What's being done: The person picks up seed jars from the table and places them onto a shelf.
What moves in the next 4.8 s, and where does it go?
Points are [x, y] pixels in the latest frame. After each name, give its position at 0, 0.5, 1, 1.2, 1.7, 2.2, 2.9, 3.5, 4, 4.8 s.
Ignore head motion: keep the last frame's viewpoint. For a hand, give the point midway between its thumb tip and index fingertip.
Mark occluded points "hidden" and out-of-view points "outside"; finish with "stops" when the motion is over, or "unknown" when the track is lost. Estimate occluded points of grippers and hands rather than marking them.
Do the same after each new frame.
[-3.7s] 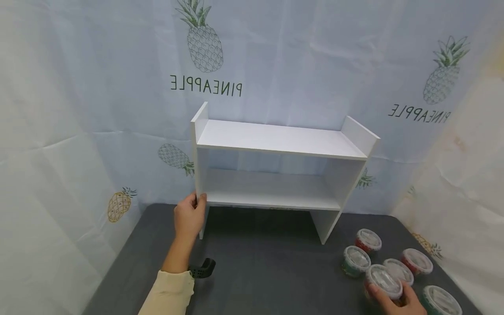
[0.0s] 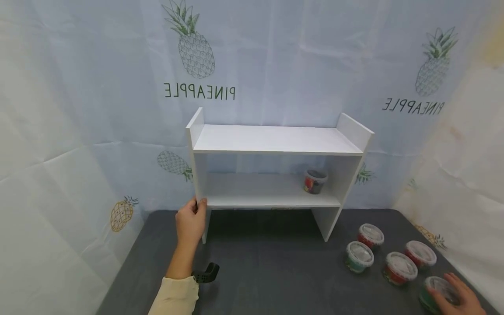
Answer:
seed jar with green label: [439, 295] [439, 295] [401, 253] [384, 234] [286, 187] [265, 180] stops
right hand: [447, 286] [445, 298] unknown

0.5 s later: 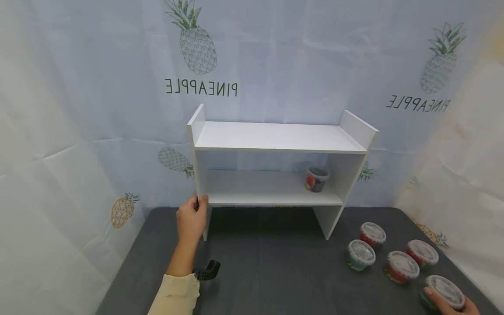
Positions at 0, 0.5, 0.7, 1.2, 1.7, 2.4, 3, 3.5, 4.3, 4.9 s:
seed jar with green label: [442, 295] [405, 253] [388, 234] [289, 185] [267, 178] stops
seed jar with red label: [401, 268] [401, 268] [401, 268] [401, 268] [401, 268] [401, 268] [401, 268] [401, 268] [405, 267] [411, 261]

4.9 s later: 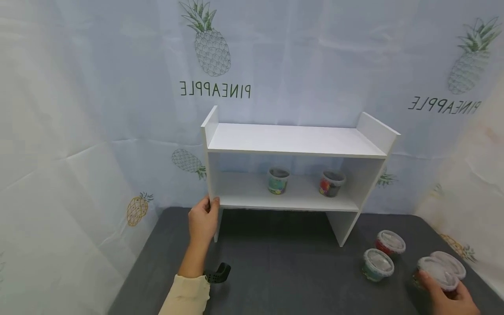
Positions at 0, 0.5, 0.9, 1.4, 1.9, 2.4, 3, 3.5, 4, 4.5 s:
seed jar with red label: [435, 276] [342, 228] [257, 197] [232, 182] [230, 178] stops
right hand: [433, 276] [346, 229] [257, 196] [228, 179] [226, 174] [232, 173] [283, 236] [394, 249] [389, 260] [385, 261]

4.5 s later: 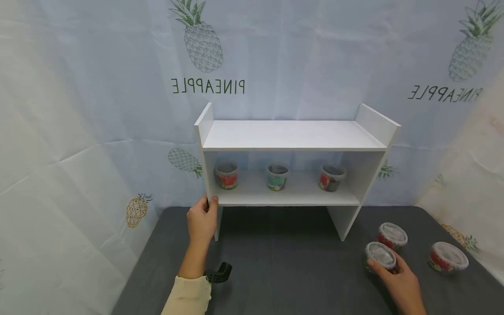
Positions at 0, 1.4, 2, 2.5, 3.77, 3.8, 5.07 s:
seed jar with green label: [380, 258] [380, 259] [378, 259] [381, 262] [357, 122] stops
right hand: [386, 255] [385, 256] [385, 256] [386, 256] [364, 110] [364, 109] [380, 150]

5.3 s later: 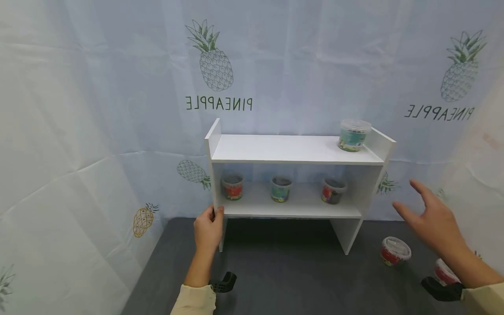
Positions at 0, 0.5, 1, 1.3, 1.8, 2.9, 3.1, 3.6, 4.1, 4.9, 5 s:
seed jar with red label: [446, 273] [446, 273] [450, 271] [448, 272] [451, 273] [443, 262] [425, 236] [364, 165] [305, 141] [290, 135] [289, 134]
right hand: [410, 192] [457, 255] [454, 266] [453, 264] [464, 273] [451, 263] [426, 233] [360, 161] [303, 132] [289, 130] [291, 128]

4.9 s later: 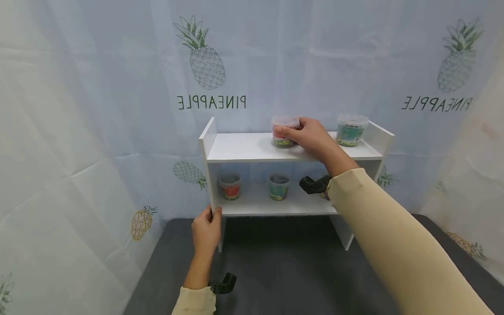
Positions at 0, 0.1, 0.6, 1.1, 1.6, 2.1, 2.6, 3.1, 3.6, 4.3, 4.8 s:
seed jar with red label: [393, 245] [393, 245] [393, 245] [393, 245] [393, 245] [393, 245] [395, 249] [395, 262] [360, 227] [235, 141] [226, 133]
right hand: [284, 127] [285, 125] [291, 119] [327, 168] [415, 211] [403, 238] [403, 244] [402, 258] [366, 221] [233, 132] [222, 123]

